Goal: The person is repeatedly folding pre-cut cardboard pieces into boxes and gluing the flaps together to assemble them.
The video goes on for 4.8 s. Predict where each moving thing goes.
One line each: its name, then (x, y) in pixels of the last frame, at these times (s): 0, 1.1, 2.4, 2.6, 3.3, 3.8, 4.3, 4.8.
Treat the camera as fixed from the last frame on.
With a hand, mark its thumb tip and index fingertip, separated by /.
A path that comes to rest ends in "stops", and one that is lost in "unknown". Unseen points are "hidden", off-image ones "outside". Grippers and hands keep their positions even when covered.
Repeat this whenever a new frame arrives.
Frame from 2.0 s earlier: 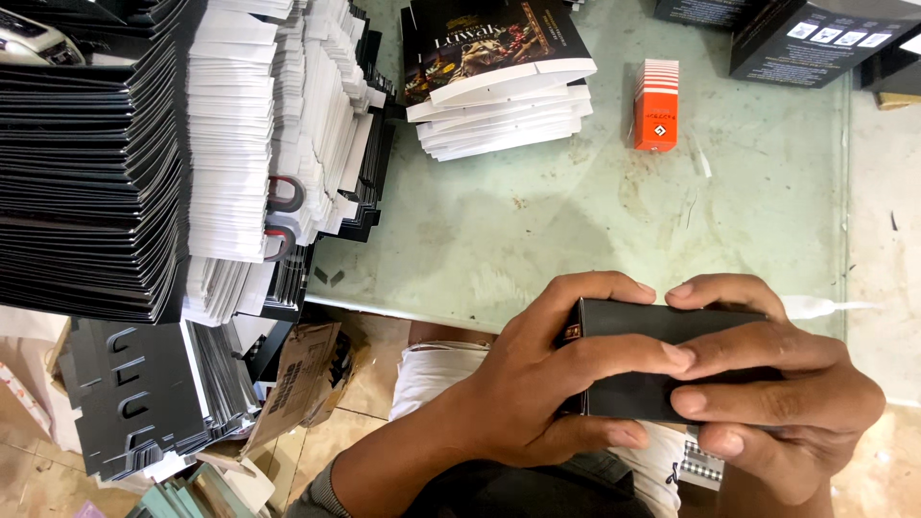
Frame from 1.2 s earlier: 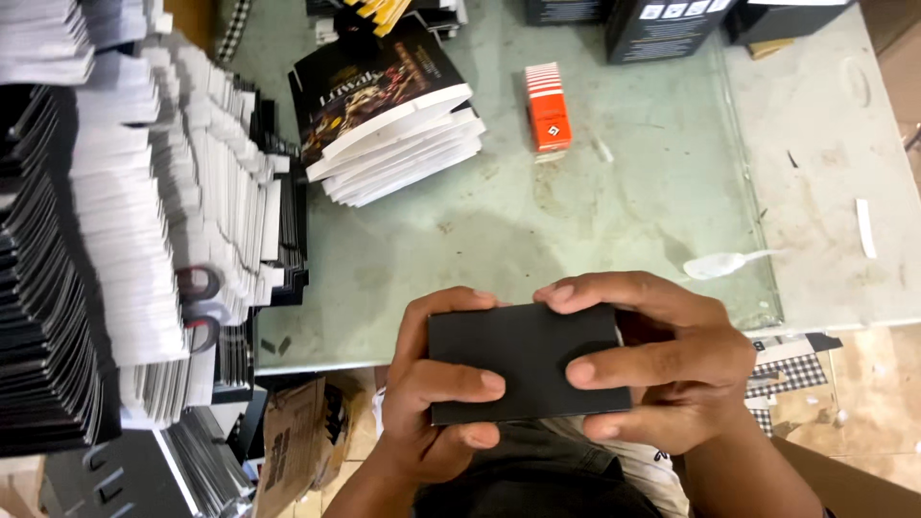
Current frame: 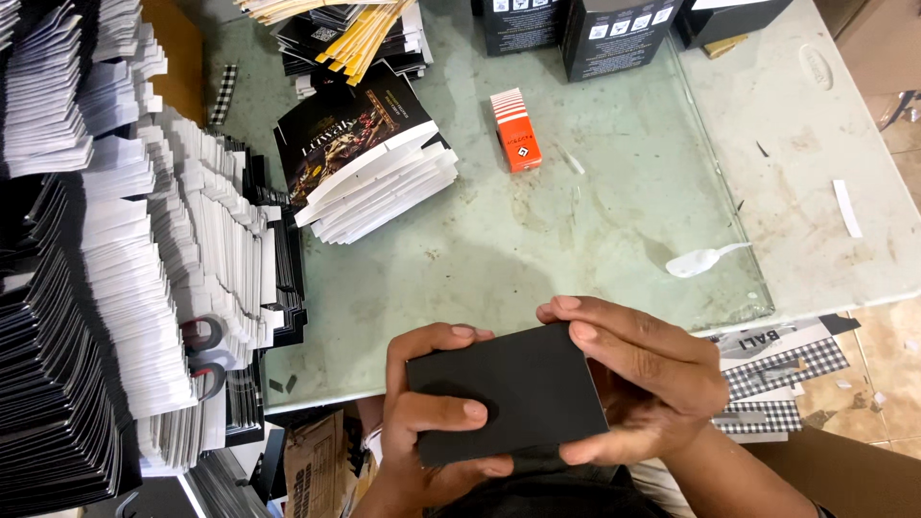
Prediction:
black cardboard coffee box: (507, 393) (484, 299) (494, 318) (492, 319) (491, 320) (465, 322) (484, 329) (549, 383)
small white plastic glue bottle: (695, 262) (718, 373) (657, 394) (698, 380) (759, 317) (815, 204) (702, 238) (702, 238)
left hand: (509, 448)/(477, 412) (496, 346)/(434, 294) (512, 363)/(444, 328) (507, 369)/(443, 328) (507, 368)/(434, 327) (468, 367)/(412, 314) (484, 376)/(431, 319) (542, 443)/(497, 361)
right hand: (557, 454)/(581, 329) (697, 390)/(715, 385) (640, 416)/(658, 411) (687, 399)/(700, 404) (757, 334)/(752, 374) (813, 222)/(806, 200) (775, 245)/(783, 227) (599, 414)/(552, 351)

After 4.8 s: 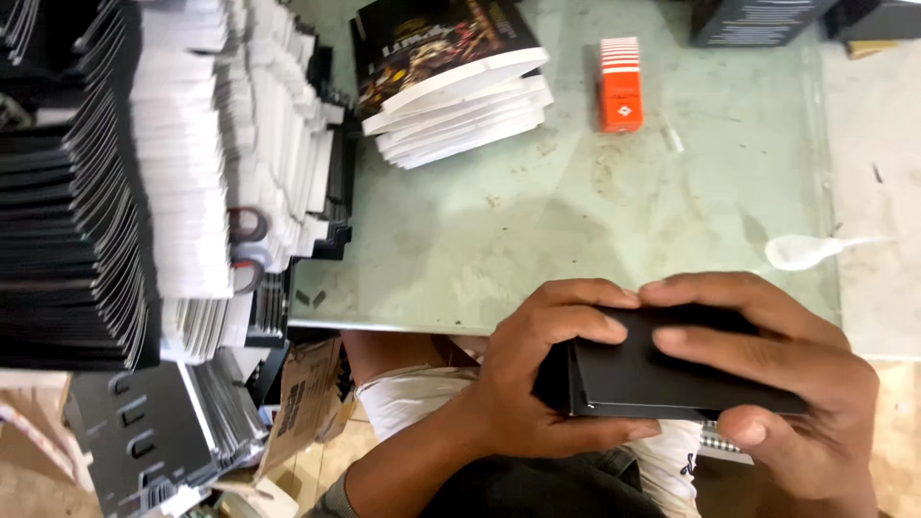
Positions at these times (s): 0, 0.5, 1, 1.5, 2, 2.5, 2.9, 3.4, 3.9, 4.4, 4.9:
black cardboard coffee box: (669, 366) (660, 376) (651, 371) (647, 363) (645, 366) (645, 357) (647, 361) (647, 364) (622, 282) (546, 282) (541, 283)
small white plastic glue bottle: (799, 252) (799, 252) (799, 252) (799, 252) (799, 252) (799, 252) (799, 252) (799, 252) (799, 252) (812, 253) (750, 379)
left hand: (649, 427)/(620, 328) (653, 442)/(613, 321) (648, 443)/(604, 338) (646, 434)/(598, 352) (634, 422)/(584, 350) (634, 420)/(597, 361) (636, 426)/(599, 368) (640, 431)/(598, 371) (543, 317)/(512, 205) (519, 293)/(532, 221) (518, 285)/(531, 222)
right hand: (735, 414)/(662, 332) (719, 436)/(682, 383) (718, 437)/(677, 395) (704, 429)/(670, 385) (674, 438)/(651, 373) (675, 432)/(674, 408) (680, 439)/(677, 416) (677, 444)/(671, 413) (633, 345)/(723, 214) (793, 267)/(835, 258) (753, 383)/(725, 376)

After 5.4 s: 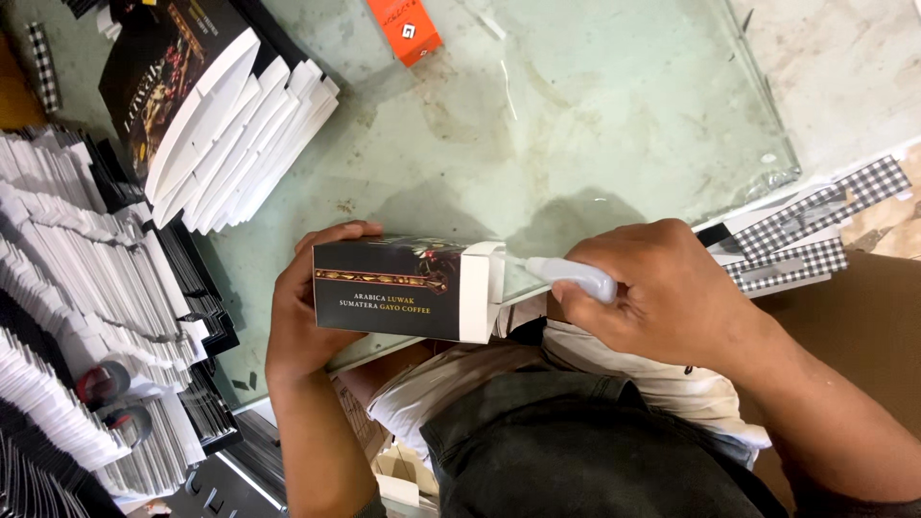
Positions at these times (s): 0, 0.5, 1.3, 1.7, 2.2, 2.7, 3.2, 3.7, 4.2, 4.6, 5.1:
black cardboard coffee box: (406, 288) (404, 291) (388, 293) (433, 295) (441, 278) (438, 277) (427, 277) (424, 281) (423, 280) (421, 277) (395, 311)
small white plastic glue bottle: (576, 278) (562, 299) (703, 167) stops
left hand: (392, 301)/(361, 234) (390, 298)/(358, 237) (352, 281)/(335, 245) (397, 306)/(377, 239) (429, 301)/(394, 222) (416, 284)/(392, 213) (408, 274)/(389, 210) (399, 277)/(388, 214) (391, 281)/(384, 216) (393, 278)/(384, 214) (322, 274)/(338, 248)
right hand: (562, 286)/(606, 299) (552, 304)/(575, 322) (683, 181)/(699, 160) (562, 291)/(552, 275) (546, 290)/(537, 285) (553, 297)/(528, 280) (548, 299)/(525, 286) (553, 303)/(518, 280) (561, 300)/(507, 283) (565, 314)/(512, 274) (546, 385)/(536, 313)

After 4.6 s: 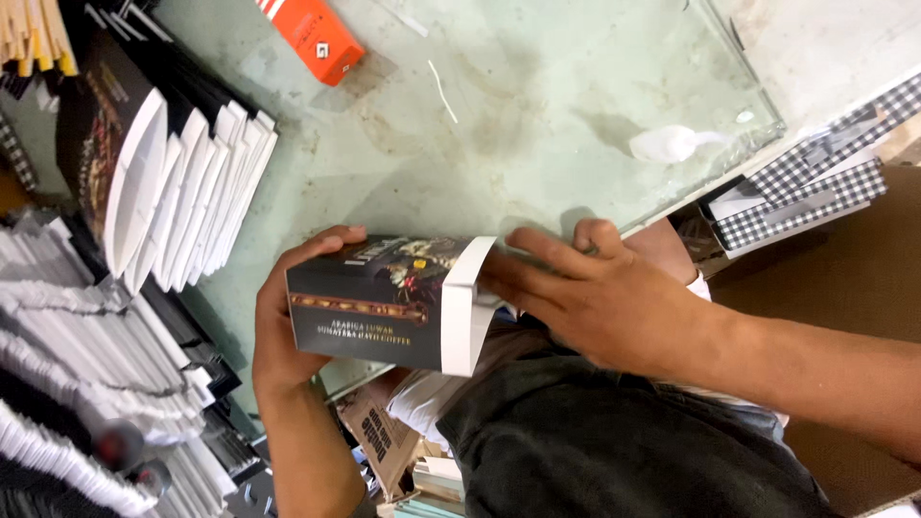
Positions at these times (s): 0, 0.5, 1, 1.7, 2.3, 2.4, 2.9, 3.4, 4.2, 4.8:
black cardboard coffee box: (389, 302) (366, 343) (371, 313) (388, 301) (391, 316) (391, 317) (393, 315) (392, 315) (392, 311) (401, 322)
small white plastic glue bottle: (665, 144) (665, 144) (665, 144) (671, 171) (558, 264) (556, 263) (553, 260) (554, 304) (678, 129) (675, 136)
left hand: (359, 309)/(336, 245) (283, 321)/(292, 292) (315, 344)/(275, 240) (386, 315)/(352, 248) (364, 316)/(346, 254) (368, 322)/(346, 255) (373, 323)/(347, 254) (367, 318)/(348, 253) (370, 321)/(352, 263) (387, 332)/(365, 267)
right hand: (552, 312)/(486, 280) (522, 406)/(498, 335) (485, 344)/(452, 302) (643, 190)/(649, 153) (571, 273)/(589, 273) (571, 272)/(591, 274) (575, 269)/(587, 269) (569, 312)/(579, 308) (657, 145)/(686, 117) (513, 301)/(491, 290)

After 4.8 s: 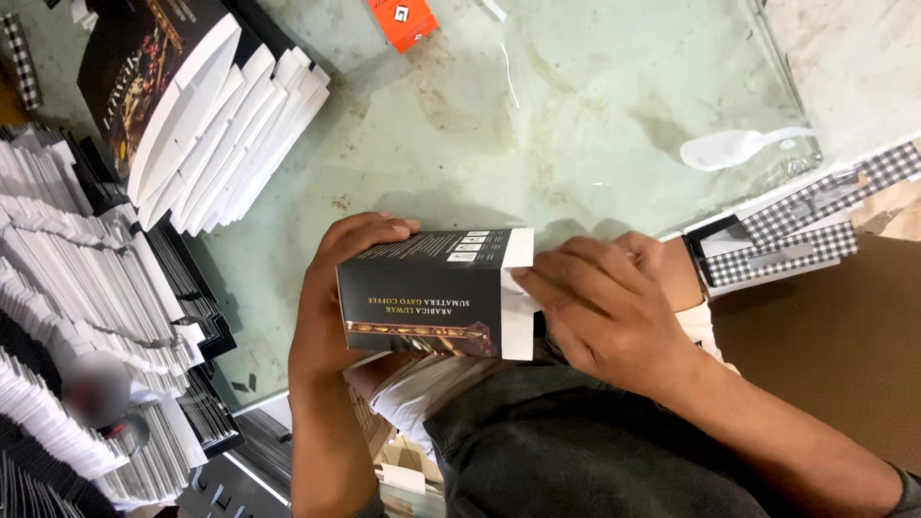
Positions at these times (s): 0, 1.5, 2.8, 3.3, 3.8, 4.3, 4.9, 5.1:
black cardboard coffee box: (435, 294) (432, 297) (430, 265) (480, 262) (399, 246) (423, 273) stops
small white plastic glue bottle: (721, 150) (721, 150) (721, 150) (724, 155) (780, 184) (564, 249) (538, 243) (540, 293)
left hand: (419, 301)/(405, 234) (393, 267)/(405, 241) (357, 335)/(266, 210) (546, 340)/(398, 266) (428, 321)/(343, 183) (449, 342)/(392, 199) stops
right hand: (548, 287)/(526, 274) (574, 307)/(516, 294) (696, 214)/(790, 123) (693, 155)/(716, 125) (761, 226)/(746, 167) (558, 262)/(562, 244) (531, 250)/(562, 257) (532, 302)/(541, 299)

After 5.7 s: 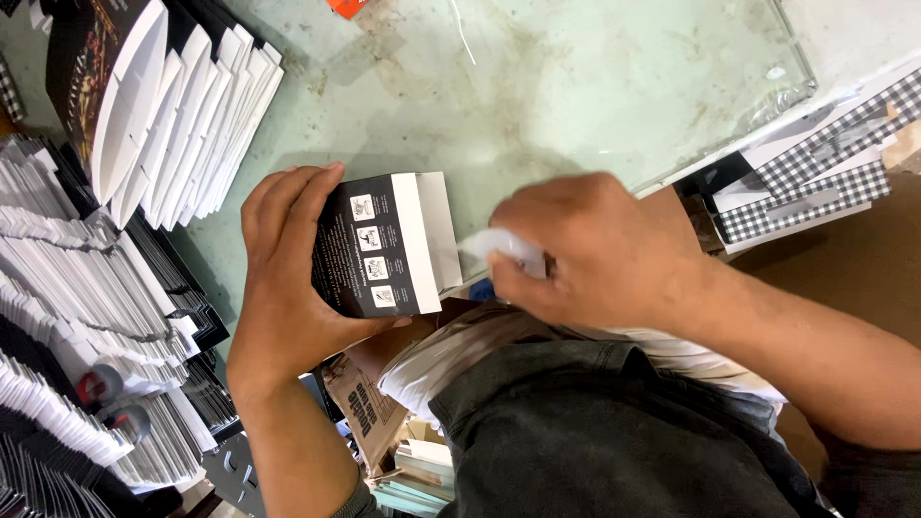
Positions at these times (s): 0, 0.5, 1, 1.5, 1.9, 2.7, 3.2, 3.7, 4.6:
black cardboard coffee box: (383, 245) (383, 245) (378, 245) (381, 246) (381, 246) (381, 245) (377, 252) (398, 241) (387, 225)
small white plastic glue bottle: (501, 250) (534, 174) (647, 168) (501, 190) (553, 210) (712, 49) (710, 46) (702, 53) (702, 53)
left hand: (418, 317)/(340, 171) (417, 317)/(342, 171) (415, 312)/(337, 172) (416, 316)/(340, 173) (415, 311)/(341, 174) (412, 308)/(339, 172) (411, 316)/(331, 178) (427, 307)/(355, 170) (420, 289)/(369, 139)
right hand: (490, 256)/(497, 257) (518, 178)/(522, 169) (634, 187)/(621, 158) (498, 198)/(520, 196) (543, 215)/(540, 211) (703, 77)/(698, 42) (690, 70)/(734, 54) (498, 233)/(489, 240) (477, 256)/(473, 245)

